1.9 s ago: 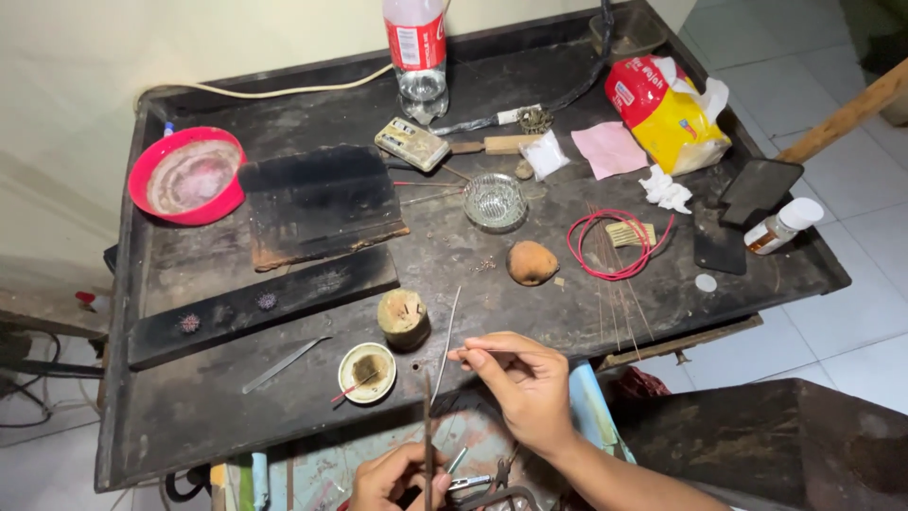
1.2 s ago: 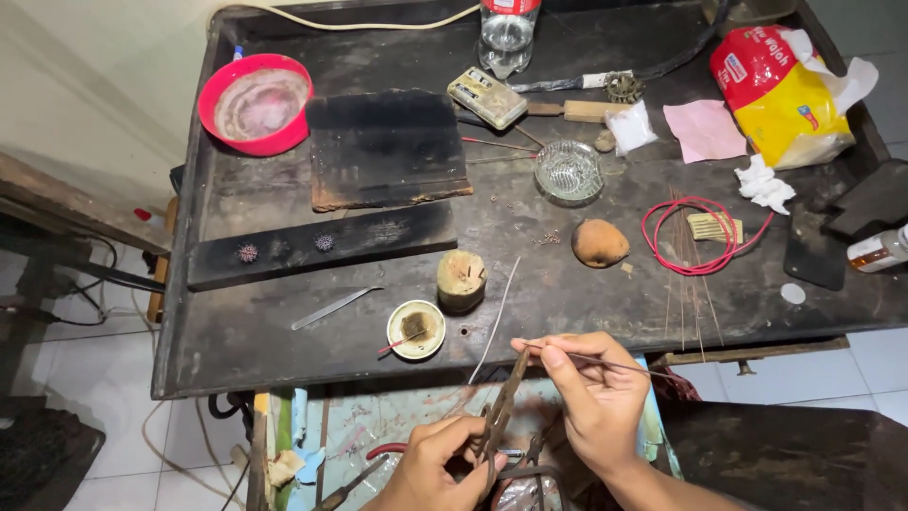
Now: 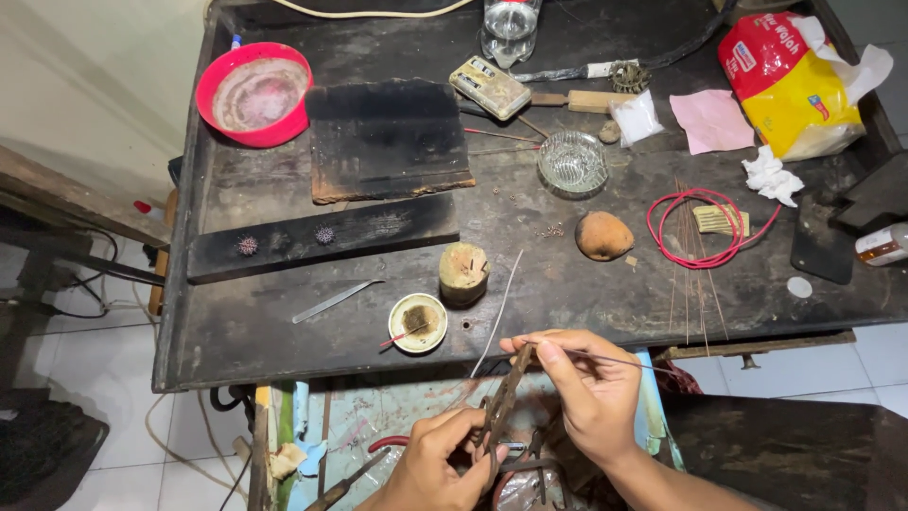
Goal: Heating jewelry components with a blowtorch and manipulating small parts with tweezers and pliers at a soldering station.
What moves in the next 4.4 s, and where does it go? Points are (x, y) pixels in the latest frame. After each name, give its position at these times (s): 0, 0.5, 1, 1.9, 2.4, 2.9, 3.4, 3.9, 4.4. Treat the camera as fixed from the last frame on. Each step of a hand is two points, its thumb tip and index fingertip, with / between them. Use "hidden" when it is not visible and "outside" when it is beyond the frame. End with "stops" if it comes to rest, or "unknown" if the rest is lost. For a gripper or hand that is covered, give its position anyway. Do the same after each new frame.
dark metal shears: (501, 409) (499, 405) (497, 414) (389, 404) (386, 404) stops
thin copper wire: (596, 356) (602, 367) (621, 379) (587, 441) (582, 441) (527, 440) (453, 407) (374, 371) (373, 368)
left hand: (502, 450)/(497, 437) (502, 448)/(498, 436) (503, 453)/(509, 436) (373, 431)/(367, 423) (421, 431)/(414, 414) (397, 431)/(400, 433) (247, 362)/(253, 353) (366, 381)/(376, 377) (366, 374)/(375, 370)
right hand: (544, 344)/(529, 348) (545, 349)/(537, 359) (545, 357)/(562, 372) (572, 446)/(579, 454) (589, 444)/(590, 440) (536, 451)/(536, 446) (565, 417)/(558, 405) (590, 372)/(583, 359) (547, 315)/(545, 293)

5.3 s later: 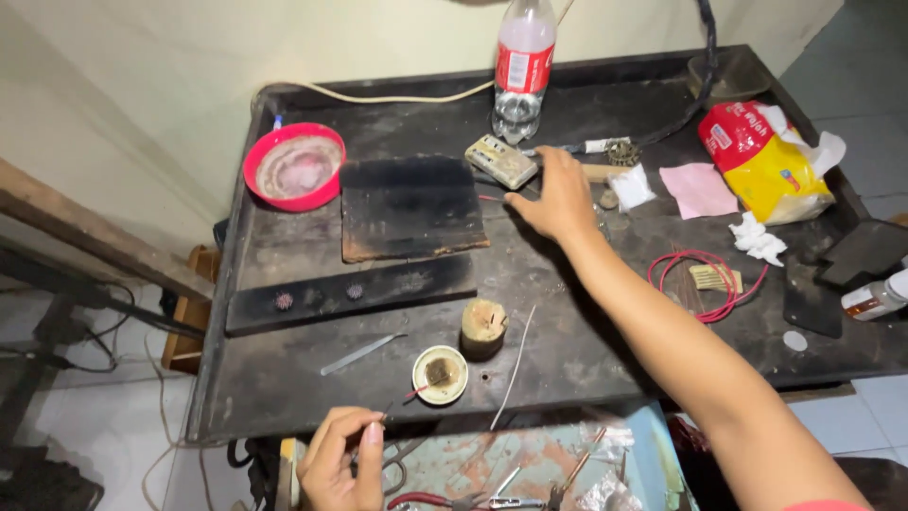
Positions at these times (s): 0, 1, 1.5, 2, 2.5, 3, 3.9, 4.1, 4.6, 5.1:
thin copper wire: (383, 417) (383, 411) (386, 415) (389, 412) (386, 418) (388, 411) (500, 445) (505, 454) (494, 460) (504, 457)
rectangular metallic case: (501, 160) (649, 150) (642, 146) (646, 171) stops
short dark metal punch: hidden (486, 153) (486, 153) (486, 153) (486, 153) (501, 223) (548, 444) (529, 440) (526, 449) (520, 448)
left hand: (370, 423)/(384, 422) (375, 417)/(386, 414) (377, 417)/(390, 416) (380, 414)/(396, 417) (382, 413)/(398, 422) (379, 416)/(393, 417) (502, 451)/(507, 454) (504, 457)/(513, 454) stops
right hand: (508, 195)/(538, 151) (647, 175)/(678, 147) (640, 174)/(662, 150) (547, 146)/(552, 140) (499, 160)/(498, 144) (500, 149)/(506, 135) (551, 441)/(536, 429) (536, 463)/(528, 426) (529, 469)/(520, 443) (525, 464)/(522, 453)

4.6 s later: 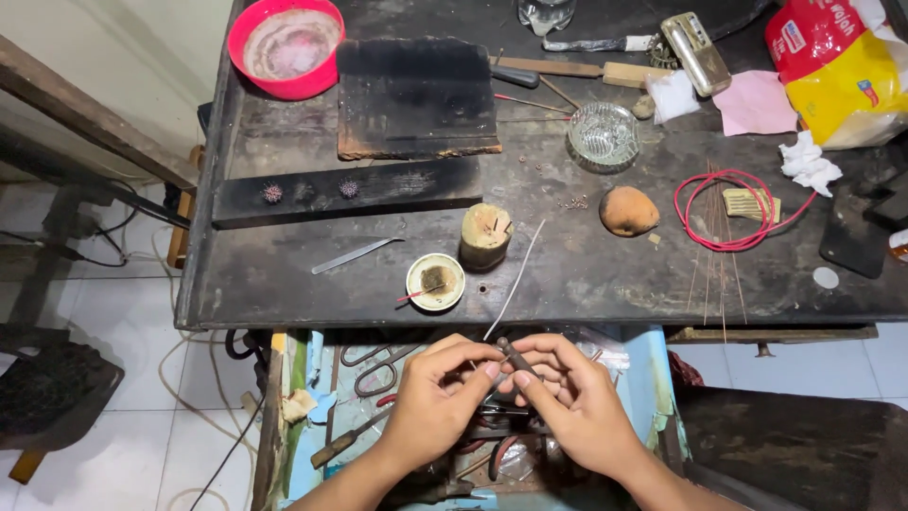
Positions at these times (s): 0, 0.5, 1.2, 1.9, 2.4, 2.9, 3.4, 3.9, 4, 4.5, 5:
thin copper wire: (482, 365) (493, 363) (504, 361) (482, 346) (573, 307) (559, 320) (534, 274) (529, 217) (529, 216) (560, 291) (572, 309)
short dark metal punch: (516, 359) (510, 358) (514, 359) (589, 234) stops
flat metal file: hidden hidden hidden hidden hidden (288, 370) (342, 384) (371, 388) (379, 349) (425, 405) (483, 409)
left hand: (496, 366)/(506, 360) (500, 365)/(507, 363) (502, 369)/(512, 365) (472, 350)/(476, 340) (353, 358)/(354, 341) (342, 416)/(324, 418) (321, 428)/(312, 425) (354, 409)/(365, 413) (372, 400)/(389, 399) (403, 427)/(394, 427) (419, 484)/(410, 482)
right hand: (517, 377)/(511, 352) (513, 373)/(512, 362) (523, 363)/(525, 361) (515, 358)/(522, 327) (567, 322)/(569, 309) (561, 326)/(559, 319) (539, 282)/(531, 280) (530, 223)/(528, 226) (531, 219)/(530, 224) (561, 298)/(562, 297) (574, 316)/(573, 316)

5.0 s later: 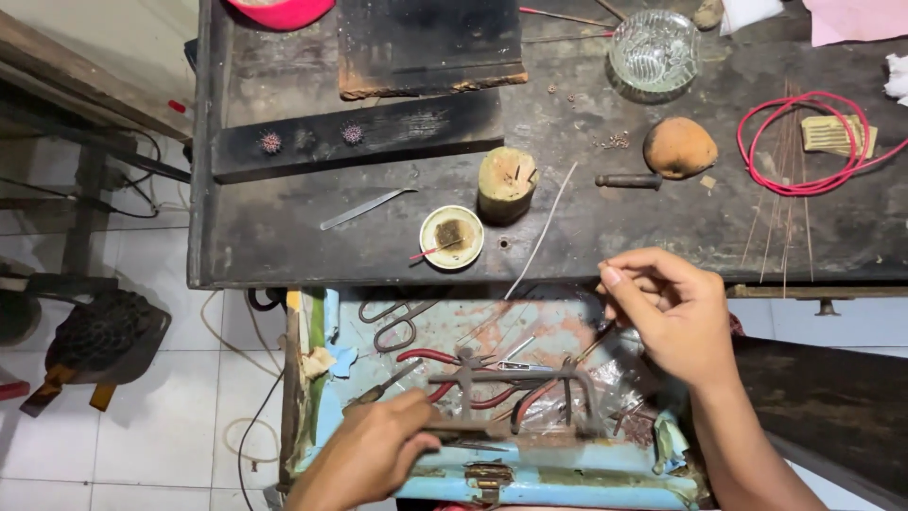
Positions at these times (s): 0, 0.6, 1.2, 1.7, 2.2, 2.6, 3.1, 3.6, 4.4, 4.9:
thin copper wire: (604, 270) (596, 268) (537, 335) hidden hidden hidden hidden hidden hidden hidden
flat metal file: (508, 375) (508, 375) (528, 361) (580, 358) (614, 425) (605, 416) (606, 409) (613, 398) (605, 400) (600, 401)
jeweler's saw with wooden handle: (475, 407) (374, 355) stops
red-handled pliers: (451, 366) (459, 369) (490, 381) (494, 391) (528, 261) (531, 230) (533, 210) (546, 211) (728, 247) (638, 296)
left hand: (439, 442)/(431, 439) (448, 393)/(443, 368) (492, 394)/(507, 366) (502, 398)/(504, 398) (527, 253)/(547, 257) (529, 204)/(560, 219) (534, 184)/(541, 214) (538, 193)/(542, 216) (733, 205)/(734, 248) (525, 338)/(523, 344)
right hand: (605, 278)/(604, 277) (599, 275)/(598, 274) (540, 343)/(534, 333) (643, 309)/(642, 320) (643, 372)/(644, 372) (608, 368)/(618, 376) (598, 365)/(613, 375) (595, 367)/(616, 371) (593, 398)/(609, 397) (584, 369)/(605, 371)

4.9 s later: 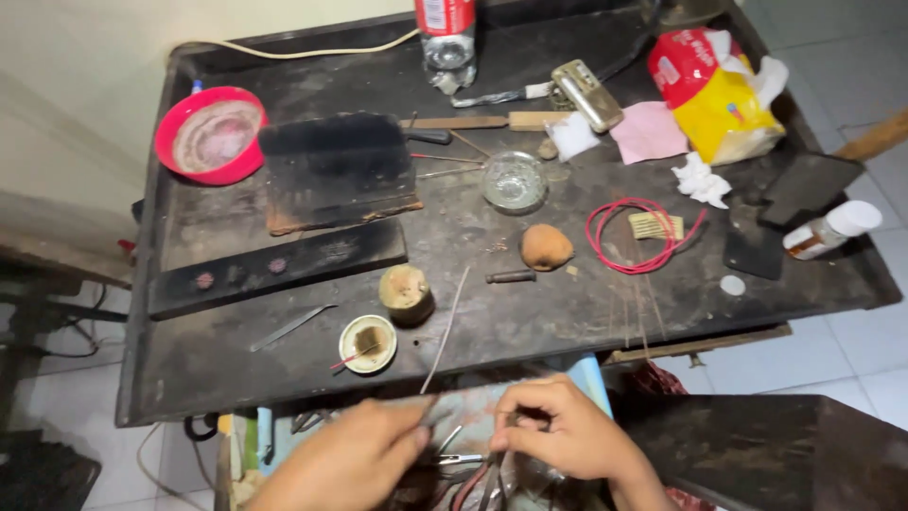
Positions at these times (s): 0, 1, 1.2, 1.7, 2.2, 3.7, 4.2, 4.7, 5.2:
thin copper wire: hidden (427, 289) (428, 288) (429, 289) (430, 289) (436, 296) (465, 344) (447, 336) (514, 409)
flat metal file: (494, 476) (385, 330) (388, 330) (406, 311) (404, 314) (393, 349) (410, 464) (406, 463) (366, 445)
red-handled pliers: (496, 365) (262, 459) stops
left hand: (432, 428)/(435, 434) (386, 378)/(396, 340) (382, 373)/(397, 342) (398, 359)/(410, 329) (396, 358)/(410, 327) (372, 394)/(383, 374) (392, 490)/(400, 480) (388, 487)/(395, 473) (358, 475)/(357, 456)
right hand: (486, 449)/(504, 448) (434, 293)/(437, 303) (433, 292)/(441, 307) (434, 293)/(439, 309) (438, 292)/(440, 309) (435, 301)/(438, 312) (450, 348)/(443, 349) (447, 338)/(444, 346) (492, 368)/(489, 354)

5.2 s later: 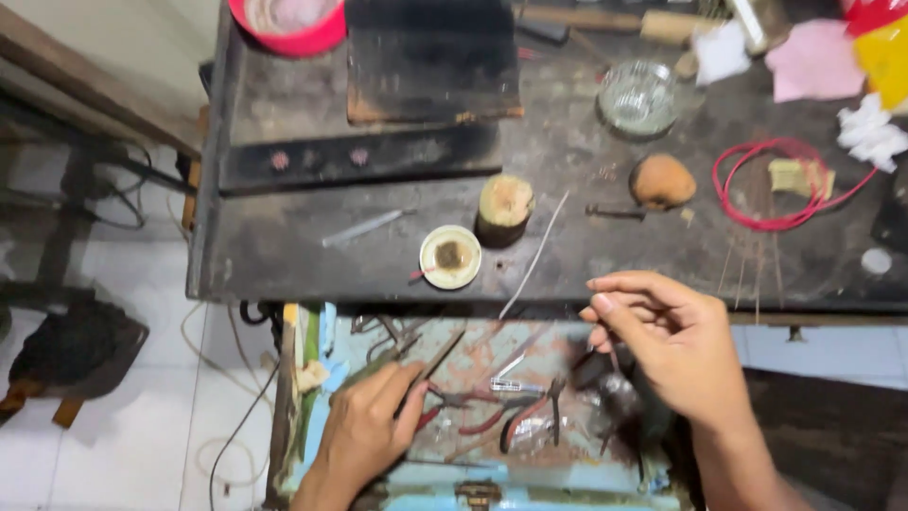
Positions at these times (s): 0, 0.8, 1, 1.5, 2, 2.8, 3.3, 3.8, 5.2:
thin copper wire: (616, 355) (631, 408) (631, 406) (556, 376) (511, 349) (521, 345) (520, 345) (521, 348) (532, 364)
short dark metal punch: (614, 213) (614, 213) (614, 213) (614, 213) (611, 212) (531, 334) (531, 336) (530, 339) (538, 351)
flat metal file: (438, 361) (467, 344) (474, 344) (499, 341) hidden hidden hidden hidden hidden
left hand: (423, 387)/(424, 369) (445, 369)/(447, 349) (450, 369)/(455, 349) (558, 390)/(560, 375) (515, 356)/(521, 348) (525, 353)/(530, 346) (525, 353)/(528, 344) (524, 355)/(529, 344) (534, 372)/(533, 367)
right hand: (598, 307)/(593, 292) (618, 367)/(610, 348) (616, 368)/(608, 348) (570, 370)/(574, 369) (608, 224)/(612, 209) (546, 345)/(535, 350) (543, 351)/(535, 347) (544, 352)/(540, 350) (549, 363)/(566, 381)

